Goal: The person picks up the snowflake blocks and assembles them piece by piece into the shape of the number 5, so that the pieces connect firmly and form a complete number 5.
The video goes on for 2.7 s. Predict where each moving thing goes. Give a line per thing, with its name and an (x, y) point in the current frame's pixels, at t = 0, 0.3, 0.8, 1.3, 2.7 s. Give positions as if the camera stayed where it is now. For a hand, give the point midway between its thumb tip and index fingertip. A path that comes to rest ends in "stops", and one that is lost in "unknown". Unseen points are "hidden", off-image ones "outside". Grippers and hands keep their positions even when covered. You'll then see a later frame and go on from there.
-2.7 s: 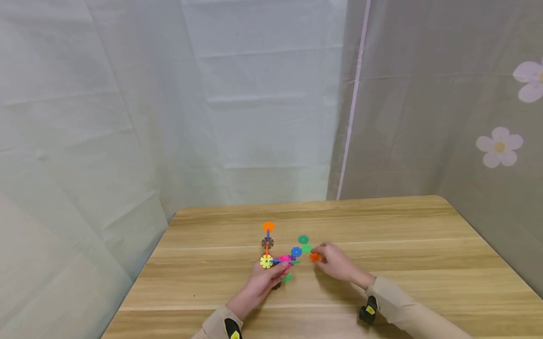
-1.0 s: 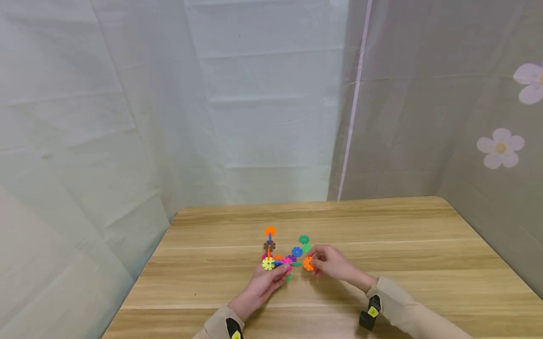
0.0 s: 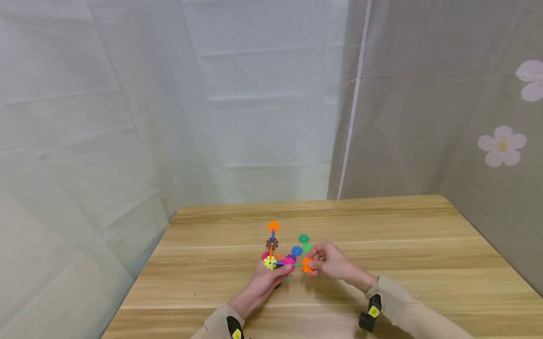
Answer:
multicolored snowflake block assembly: (277, 259) (277, 259) (280, 259) (285, 258) (285, 247)
dark green snowflake block: (299, 265) (300, 267) (299, 273) (299, 277) (287, 262)
orange snowflake block: (307, 266) (307, 268) (307, 277) (306, 285) (291, 269)
right hand: (299, 265) (300, 269) (298, 279) (298, 285) (303, 274)

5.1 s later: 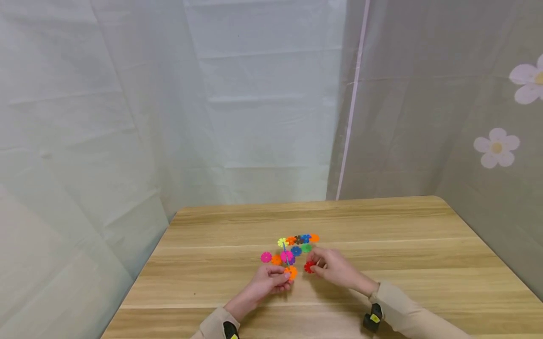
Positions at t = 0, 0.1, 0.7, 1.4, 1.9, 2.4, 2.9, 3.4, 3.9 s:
red snowflake block: (310, 267) (308, 268) (303, 269) (300, 269) (298, 265) (294, 264) stops
purple snowflake block: (291, 261) (291, 261) (291, 261) (291, 261) (291, 261) (291, 261) (291, 261) (297, 267) (300, 277)
right hand: (300, 269) (299, 269) (295, 273) (293, 273) (289, 270) (291, 274) (292, 277) (292, 272) (291, 279)

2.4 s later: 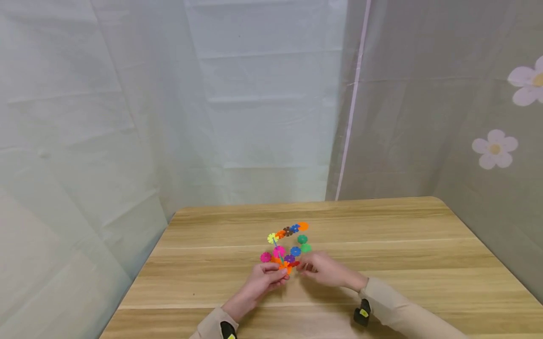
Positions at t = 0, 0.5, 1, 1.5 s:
purple snowflake block: (289, 259) (289, 259) (297, 268) (300, 277)

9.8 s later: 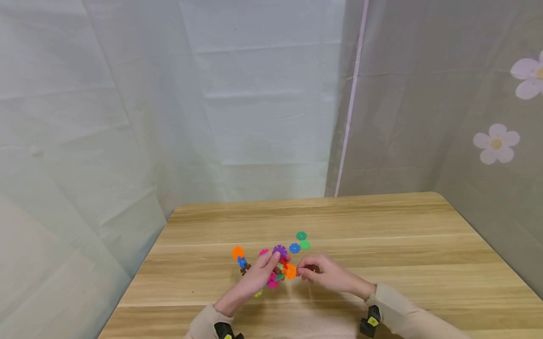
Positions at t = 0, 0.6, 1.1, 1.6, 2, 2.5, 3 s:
multicolored snowflake block assembly: (271, 278) (268, 277) (269, 277) (261, 271) (264, 275) (270, 278) (272, 284)
dark green snowflake block: (281, 277) (277, 276) (276, 275) (270, 268) (273, 273) (280, 278) (280, 284)
orange snowflake block: (290, 271) (285, 270) (286, 270) (278, 261) (283, 267) (289, 275) (289, 283)
red snowflake block: (284, 262) (281, 260) (280, 260) (272, 251) (278, 258) (285, 265) (288, 271)
purple snowflake block: (280, 252) (277, 250) (278, 250) (267, 243) (274, 248) (282, 254) (287, 260)
light green snowflake block: (283, 273) (283, 273) (283, 273) (283, 273) (283, 273) (294, 281) (299, 286)
left hand: (276, 256) (271, 252) (273, 253) (262, 246) (271, 253) (277, 259) (280, 258)
right hand: (288, 275) (276, 292) (276, 296) (279, 293) (280, 285) (292, 289) (293, 291)

